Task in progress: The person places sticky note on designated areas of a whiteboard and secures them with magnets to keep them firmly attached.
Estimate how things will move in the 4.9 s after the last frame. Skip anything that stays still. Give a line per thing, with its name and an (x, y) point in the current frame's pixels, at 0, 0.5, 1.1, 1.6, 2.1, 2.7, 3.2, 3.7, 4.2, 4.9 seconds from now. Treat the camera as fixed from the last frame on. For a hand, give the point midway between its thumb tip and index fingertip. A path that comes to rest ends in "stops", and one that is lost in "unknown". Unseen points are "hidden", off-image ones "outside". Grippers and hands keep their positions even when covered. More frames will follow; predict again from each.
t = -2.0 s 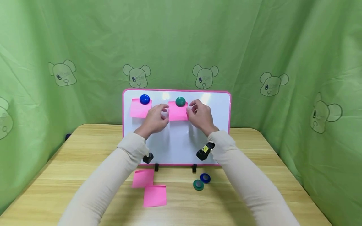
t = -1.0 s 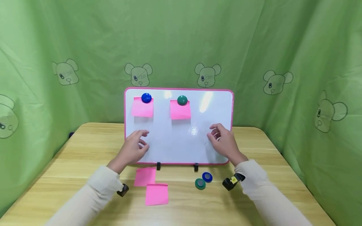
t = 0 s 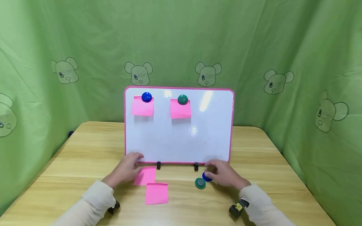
pink sticky note: (145, 176) (145, 176) (146, 176) (146, 176) (147, 174) (147, 169) (151, 163) (160, 155) (169, 151) (180, 143)
blue round magnet: (207, 176) (207, 176) (208, 176) (209, 174) (209, 173) (209, 170) (211, 167) (212, 163) (214, 157) (217, 146)
left hand: (153, 162) (154, 169) (153, 174) (152, 176) (150, 172) (150, 164) (154, 158) (165, 151) (174, 145) (185, 140)
right hand: (213, 170) (212, 175) (213, 177) (213, 175) (215, 172) (216, 168) (218, 164) (219, 161) (221, 155) (224, 147)

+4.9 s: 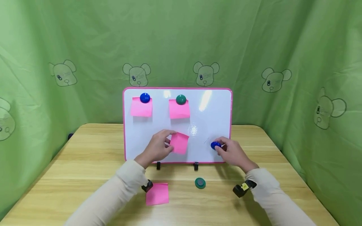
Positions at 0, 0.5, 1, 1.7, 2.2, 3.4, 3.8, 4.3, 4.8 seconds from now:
pink sticky note: (179, 143) (185, 140) (191, 136) (199, 133) (202, 130) (207, 120) (207, 115) (208, 110) (209, 109)
blue round magnet: (216, 146) (218, 139) (217, 135) (216, 131) (215, 127) (215, 113) (215, 107) (213, 103) (212, 101)
left hand: (184, 140) (191, 137) (197, 134) (204, 131) (206, 128) (211, 117) (211, 114) (211, 109) (213, 110)
right hand: (223, 146) (224, 140) (224, 136) (224, 131) (222, 127) (224, 113) (224, 108) (223, 103) (223, 101)

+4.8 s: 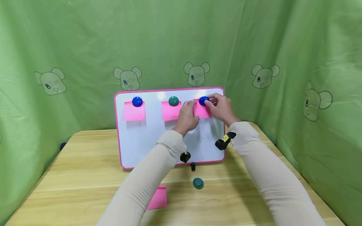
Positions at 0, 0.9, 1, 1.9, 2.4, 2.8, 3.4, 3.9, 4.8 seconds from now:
left hand: (206, 109) (206, 110) (206, 110) (206, 112) (199, 129) (181, 144) (159, 170) (159, 190) (160, 196)
right hand: (215, 100) (216, 100) (216, 101) (216, 103) (216, 116) (211, 140) (206, 168) (205, 176) (205, 183)

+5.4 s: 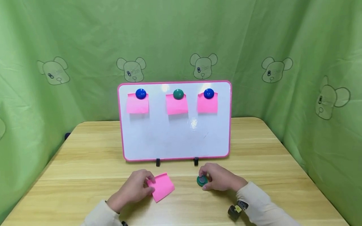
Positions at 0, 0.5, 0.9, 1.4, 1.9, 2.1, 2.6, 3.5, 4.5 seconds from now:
pink sticky note: (161, 187) (159, 184) (159, 179) (157, 178) (153, 171) (153, 168) (150, 162) (147, 152) (143, 141)
green round magnet: (203, 180) (203, 178) (202, 175) (202, 167) (204, 161) (202, 159) (199, 154) (196, 147) (196, 146)
left hand: (164, 186) (162, 181) (157, 178) (158, 175) (157, 168) (156, 166) (155, 162) (151, 152) (150, 140)
right hand: (209, 182) (209, 178) (209, 176) (209, 166) (209, 161) (209, 159) (207, 154) (203, 148) (203, 147)

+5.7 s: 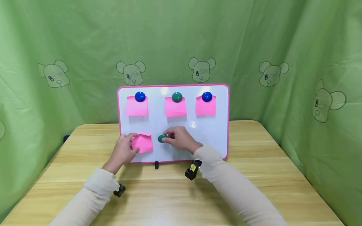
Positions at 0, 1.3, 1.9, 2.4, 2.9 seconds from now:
green round magnet: (163, 138) (156, 139) (145, 137) (142, 134) (142, 132)
right hand: (172, 138) (165, 141) (155, 137) (152, 134) (155, 133)

